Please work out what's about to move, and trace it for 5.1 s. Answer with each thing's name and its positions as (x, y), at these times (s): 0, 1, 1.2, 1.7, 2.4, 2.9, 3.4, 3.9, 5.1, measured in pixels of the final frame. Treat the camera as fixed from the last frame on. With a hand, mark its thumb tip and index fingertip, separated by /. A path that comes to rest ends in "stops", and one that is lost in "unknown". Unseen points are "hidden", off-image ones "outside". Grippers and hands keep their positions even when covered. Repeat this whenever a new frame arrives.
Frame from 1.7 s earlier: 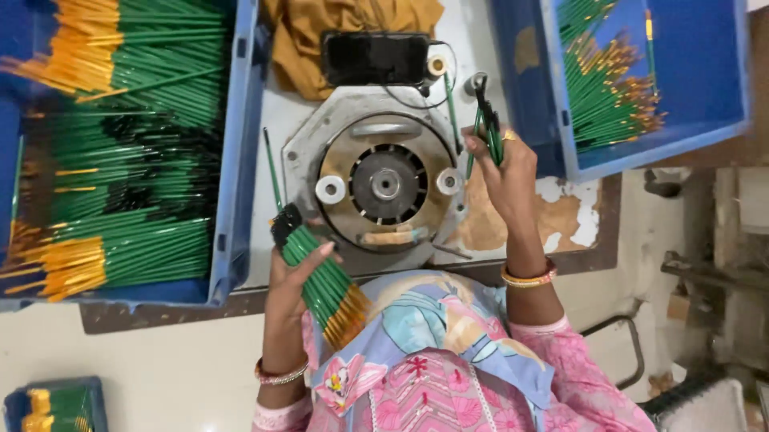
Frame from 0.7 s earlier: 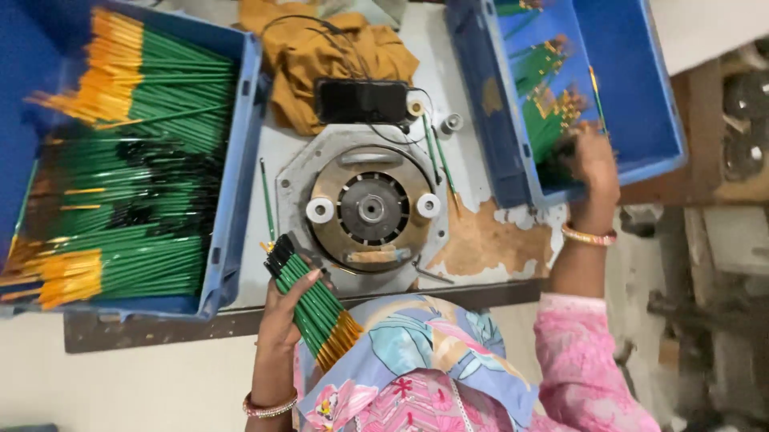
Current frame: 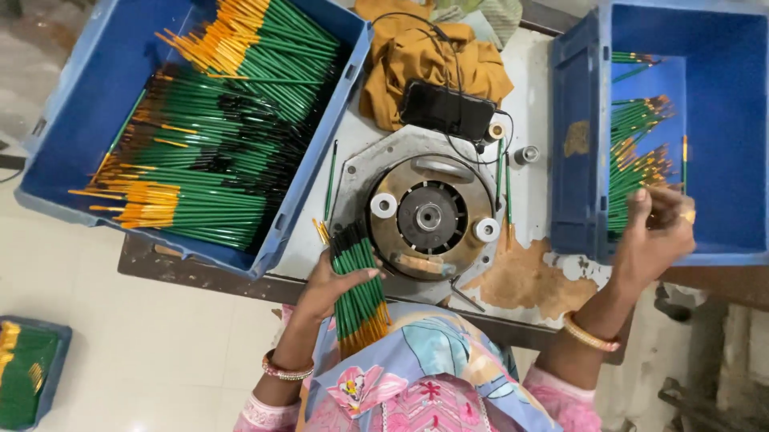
small bunch of green paintbrushes: hidden (453, 223) (451, 225) (463, 254) (458, 228) (453, 229) (455, 245) (515, 229) (431, 268)
left hand: (374, 271)/(368, 247) (364, 264)/(361, 252) (369, 268)/(365, 252) (390, 274)/(379, 242) (365, 258)/(364, 241) (376, 269)/(372, 255) (393, 279)/(385, 254) (377, 267)/(366, 250) (393, 279)/(381, 252)
right hand: (632, 193)/(636, 194) (449, 227)/(452, 223) (440, 227)/(437, 220) (451, 232)/(444, 223) (464, 234)/(464, 227) (450, 231)/(446, 218) (448, 239)/(442, 232) (495, 232)/(491, 234) (436, 254)/(437, 240)

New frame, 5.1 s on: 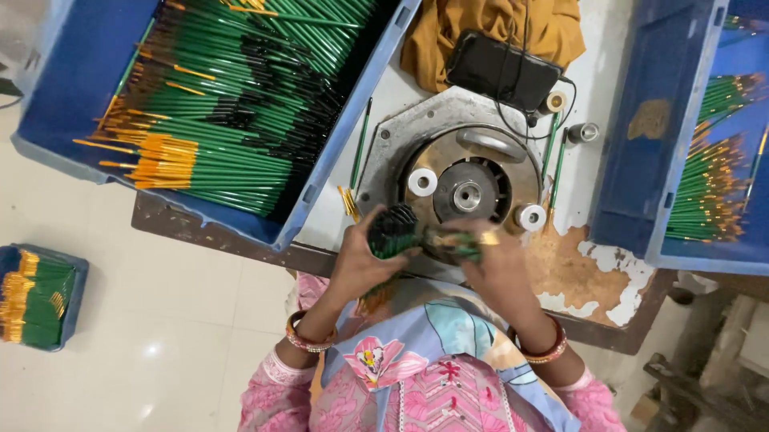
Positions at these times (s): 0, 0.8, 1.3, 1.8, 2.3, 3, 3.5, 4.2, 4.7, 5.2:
small bunch of green paintbrushes: (459, 245) (479, 205) (496, 211) (558, 257) (478, 204) (483, 202) (547, 256) (481, 203) (429, 252) (495, 209)
left hand: (416, 252)/(405, 221) (393, 237)/(389, 216) (407, 247)/(397, 222) (404, 235)/(396, 217) (395, 244)/(387, 224) (412, 249)/(405, 221) (401, 239)/(397, 222) (396, 246)/(388, 230) (416, 263)/(405, 221) (381, 223)/(383, 211)
right hand: (466, 230)/(469, 214) (478, 213)/(475, 193) (487, 223)/(481, 201) (511, 236)/(510, 223) (479, 214)/(478, 195) (487, 212)/(492, 197) (520, 253)/(520, 240) (482, 215)/(479, 193) (444, 255)/(451, 242) (504, 225)/(510, 209)

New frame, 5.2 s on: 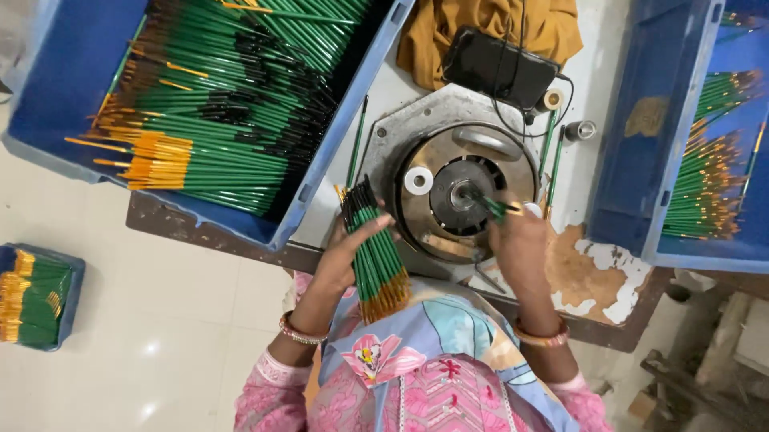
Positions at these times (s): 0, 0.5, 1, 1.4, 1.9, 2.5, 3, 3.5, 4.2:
large bundle of green paintbrushes: (375, 252) (376, 255) (390, 246) (376, 258) (372, 259) (407, 250) (375, 257) (381, 263) (372, 265)
small bunch of green paintbrushes: (493, 208) (482, 207) (438, 246) (564, 257) (482, 208) (449, 250) (481, 206) (476, 230) (480, 215)
left hand: (379, 224)/(381, 211) (390, 236)/(386, 224) (413, 253)/(401, 218) (381, 223)/(384, 218) (385, 237)/(381, 228) (420, 263)/(414, 233) (390, 239)/(383, 224) (408, 253)/(399, 234) (382, 235)/(383, 228)
right hand: (502, 224)/(507, 208) (477, 218)/(481, 198) (449, 239)/(457, 222) (529, 228)/(539, 222) (479, 220)/(485, 213) (445, 258)/(452, 237) (480, 218)/(486, 196) (455, 233)/(466, 223) (482, 226)/(486, 205)

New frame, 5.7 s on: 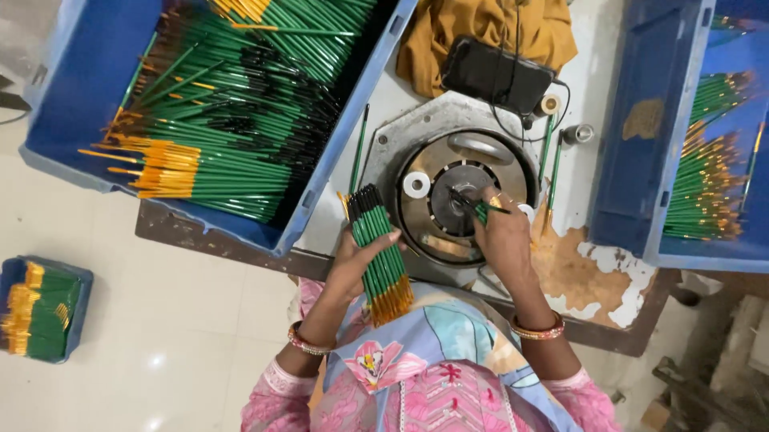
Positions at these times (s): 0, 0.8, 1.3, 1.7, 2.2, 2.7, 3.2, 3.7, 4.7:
large bundle of green paintbrushes: (379, 254) (394, 266) (387, 257) (381, 260) (401, 265) (404, 273) (335, 243) (347, 243) (367, 254)
small bunch of green paintbrushes: (479, 209) (491, 258) (489, 214) (484, 217) (501, 231) (487, 249) (582, 204) (664, 188) hidden
left hand: (395, 236)/(392, 224) (417, 261)/(413, 236) (405, 237)/(397, 224) (402, 252)/(392, 225) (423, 264)/(417, 236) (431, 277)/(425, 248) (344, 215)/(344, 201) (357, 232)/(354, 216) (381, 235)/(382, 225)
right hand: (478, 218)/(485, 194) (470, 257)/(477, 241) (486, 221)/(490, 196) (485, 225)/(491, 197) (477, 221)/(477, 228) (475, 223)/(463, 217) (586, 211)/(595, 194) (641, 192)/(656, 190) (522, 230)/(520, 225)

